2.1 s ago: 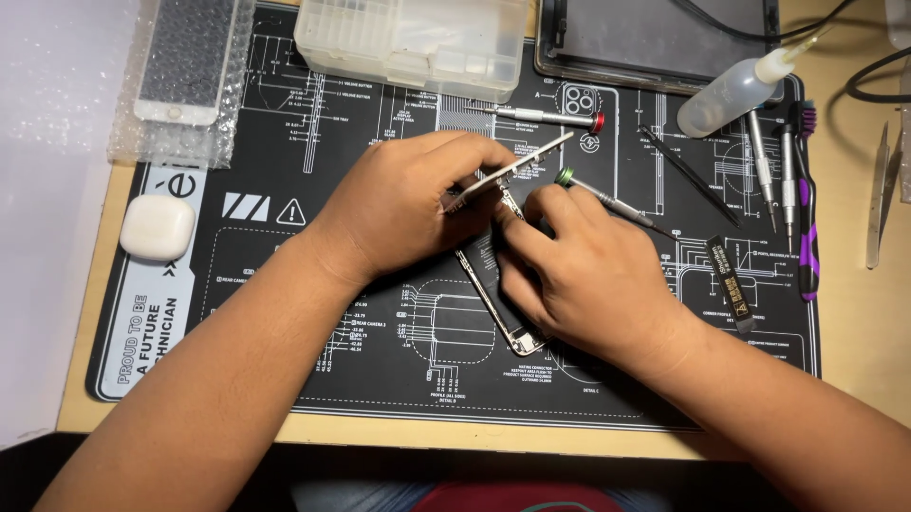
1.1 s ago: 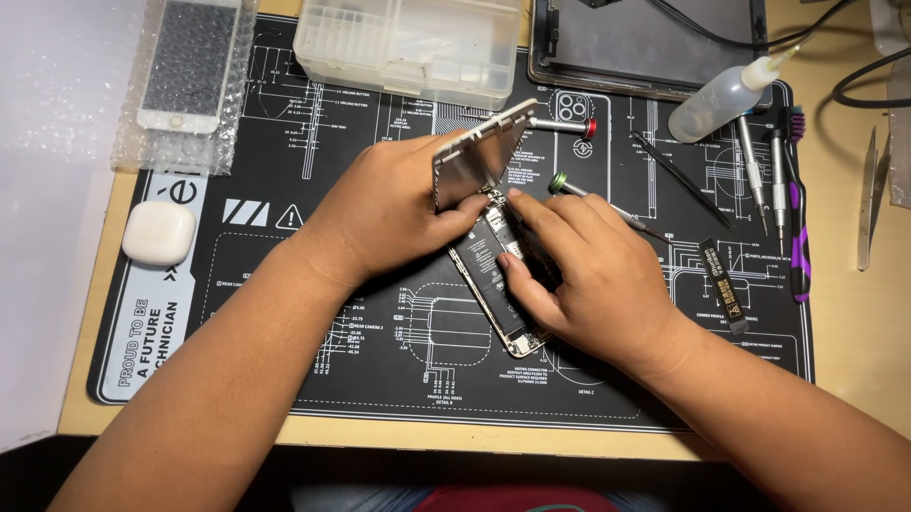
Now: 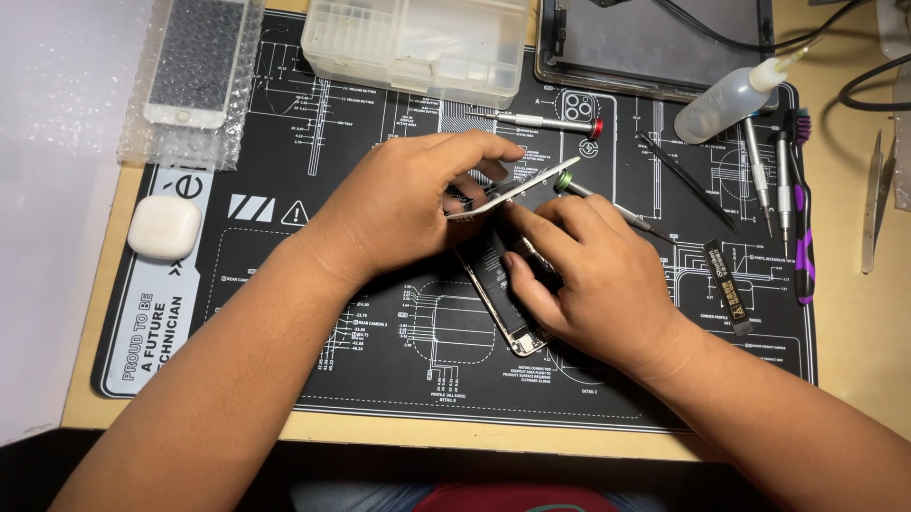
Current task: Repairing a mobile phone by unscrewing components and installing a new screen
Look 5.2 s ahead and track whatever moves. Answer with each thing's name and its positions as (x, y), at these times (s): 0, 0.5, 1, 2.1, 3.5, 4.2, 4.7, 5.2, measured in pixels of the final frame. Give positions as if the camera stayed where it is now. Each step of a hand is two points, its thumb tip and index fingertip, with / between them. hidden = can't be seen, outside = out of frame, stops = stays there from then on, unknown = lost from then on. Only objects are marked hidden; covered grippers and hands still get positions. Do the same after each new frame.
white phone screen assembly: (512, 191) (504, 174) (519, 203) (513, 175) (508, 165) (503, 162) stops
left hand: (460, 210)/(518, 162) (485, 203)/(507, 176) (464, 226)/(513, 185) (485, 206)/(513, 178) (485, 202)/(491, 188) (484, 196)/(476, 191) (488, 203)/(491, 184) (497, 205)/(478, 183)
right hand: (514, 254)/(511, 207) (513, 251)/(508, 207) (514, 250)/(513, 221) (510, 253)/(504, 216) (506, 254)/(505, 216) (501, 260)/(508, 216) (499, 257)/(503, 218) (525, 237)/(520, 193)

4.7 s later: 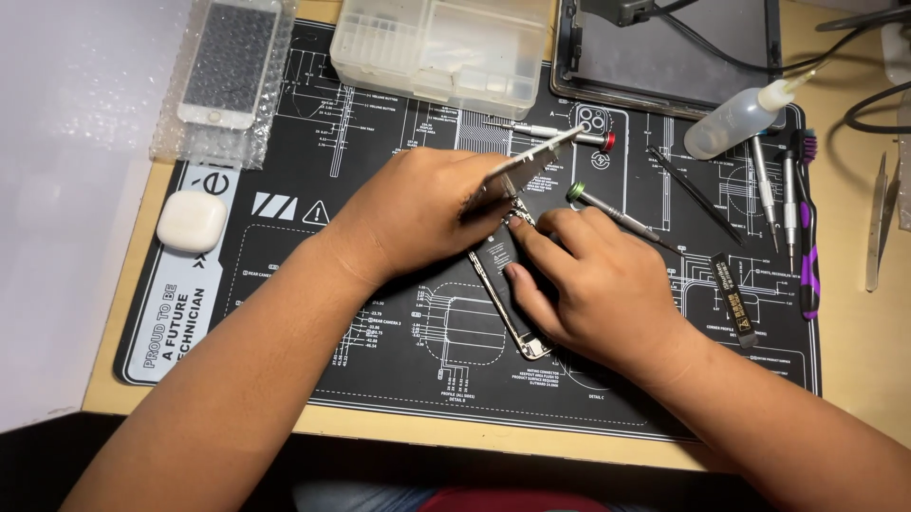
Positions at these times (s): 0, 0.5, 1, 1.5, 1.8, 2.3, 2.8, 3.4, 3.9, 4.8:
white phone screen assembly: (518, 169) (515, 166) (515, 166) (515, 164) (519, 167) (526, 172) (533, 174) (535, 180) (527, 158) (516, 164)
left hand: (503, 209)/(507, 191) (511, 212)/(494, 189) (501, 199)/(489, 194) (515, 216)/(485, 198) (500, 199)/(491, 195) (503, 202)/(496, 198) (491, 210)/(518, 185) (512, 206)/(524, 189) (514, 199)/(494, 193) (501, 202)/(491, 194)
right hand: (512, 261)/(517, 224) (538, 243)/(535, 201) (528, 250)/(531, 206) (524, 252)/(524, 218) (523, 250)/(527, 221) (524, 254)/(530, 227) (537, 247)/(538, 206) (523, 253)/(532, 229) (521, 255)/(525, 220) (529, 253)/(520, 224)

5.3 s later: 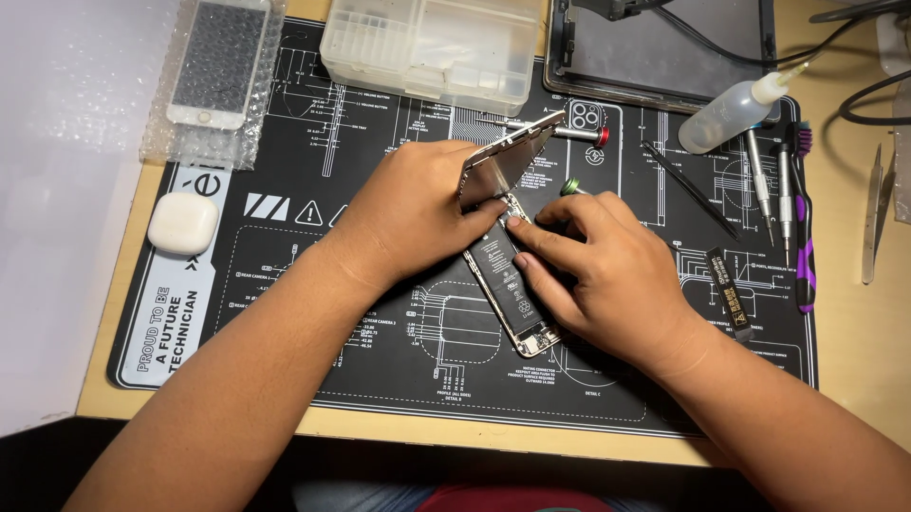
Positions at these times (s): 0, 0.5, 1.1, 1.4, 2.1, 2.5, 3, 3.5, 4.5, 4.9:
white phone screen assembly: (505, 159) (506, 158) (519, 171) (528, 180) (533, 221) (523, 243) (530, 271) (517, 277) (547, 266) (543, 268)
gold phone body: (507, 283) (506, 283) (507, 283) (507, 285) (523, 290) (533, 311) (519, 316) (513, 286) (546, 269) (542, 271)
left hand: (498, 201)/(481, 192) (497, 204)/(484, 190) (489, 202)/(488, 202) (495, 209)/(509, 192) (474, 224)/(514, 202) (481, 269)/(518, 193) (501, 309)/(510, 213) (481, 303)/(490, 237) (494, 224)/(502, 216) (486, 240)/(494, 215)
right hand: (524, 254)/(513, 226) (523, 255)/(515, 218) (523, 256)/(515, 220) (525, 262)/(514, 220) (609, 233)/(582, 202) (588, 264)/(570, 248) (571, 344)/(554, 262) (510, 341)/(549, 260) (564, 320)/(574, 219) (567, 320)/(573, 221)

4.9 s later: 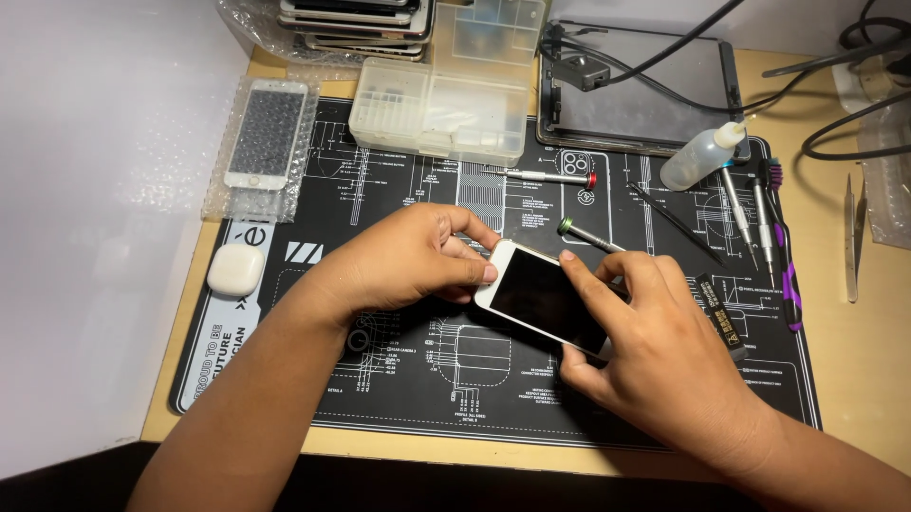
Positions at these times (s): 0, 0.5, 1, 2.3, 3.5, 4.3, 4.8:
white phone screen assembly: (544, 299) (537, 295) (545, 290) (550, 289) (554, 293) (582, 268) (575, 234)
gold phone body: (544, 302) (536, 298) (544, 293) (550, 292) (553, 297) (585, 264) (586, 218)
left hand: (492, 275)/(499, 254) (489, 273)/(497, 270) (494, 285)/(503, 263) (511, 265)/(540, 249) (516, 280)/(542, 271) (512, 247)/(538, 218) (496, 203)/(506, 153)
right hand: (569, 345)/(567, 256) (562, 335)/(552, 255) (561, 326)/(557, 245) (554, 325)/(558, 234) (531, 327)/(563, 245) (627, 302)/(651, 218) (687, 233)/(626, 192)

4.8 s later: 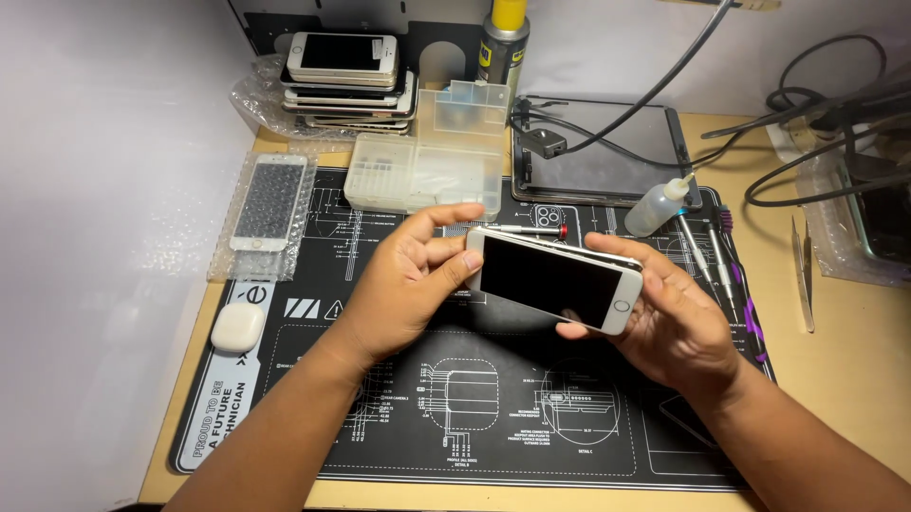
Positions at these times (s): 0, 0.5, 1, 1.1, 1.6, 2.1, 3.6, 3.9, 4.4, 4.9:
white phone screen assembly: (549, 282) (532, 286) (532, 305) (540, 317) (546, 334) (540, 326) (539, 283) (531, 297) (534, 304) (536, 311)
gold phone body: (558, 267) (549, 280) (552, 307) (560, 320) (569, 328) (563, 322) (542, 272) (531, 289) (535, 298) (536, 307)
left hand: (477, 258)/(485, 214) (575, 378)/(473, 211) (562, 379)/(469, 221) (560, 385)/(491, 230) (564, 390)/(534, 254) (557, 368)/(529, 241) (467, 262)/(484, 247) (452, 298)/(472, 284) (470, 304)/(480, 305) (491, 309)/(512, 296)
right hand: (644, 278)/(590, 243) (603, 344)/(575, 294) (596, 387)/(556, 308) (606, 398)/(554, 301) (585, 386)/(539, 299) (572, 388)/(526, 309) (624, 278)/(576, 265) (601, 284)/(558, 279) (593, 300)/(554, 293) (582, 318)/(543, 299)

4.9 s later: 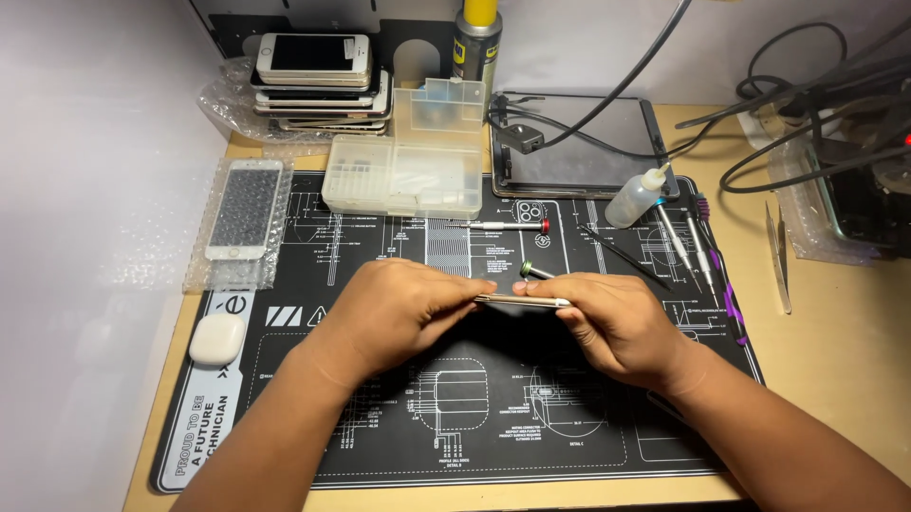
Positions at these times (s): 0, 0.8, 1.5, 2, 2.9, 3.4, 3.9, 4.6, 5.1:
white phone screen assembly: (518, 304) (505, 300) (495, 296) (497, 299) (497, 291) hidden hidden hidden (519, 275)
gold phone body: (518, 300) (490, 307) (495, 290) (498, 293) (497, 287) (502, 278) (518, 291) (521, 292) (525, 266)
left hand: (473, 304)/(494, 290) (503, 313)/(509, 287) (429, 305)/(443, 290) (438, 309)/(438, 305) (457, 297)/(455, 281) (468, 310)/(483, 302) (493, 343)/(513, 335) (490, 310)/(504, 295) (493, 256)/(497, 244)
right hand: (563, 308)/(524, 292) (570, 297)/(545, 289) (561, 288)/(545, 287) (558, 292)/(539, 285) (554, 300)/(544, 287) (558, 309)/(548, 284) (597, 323)/(565, 302) (568, 311)/(553, 311) (534, 300)/(551, 292)

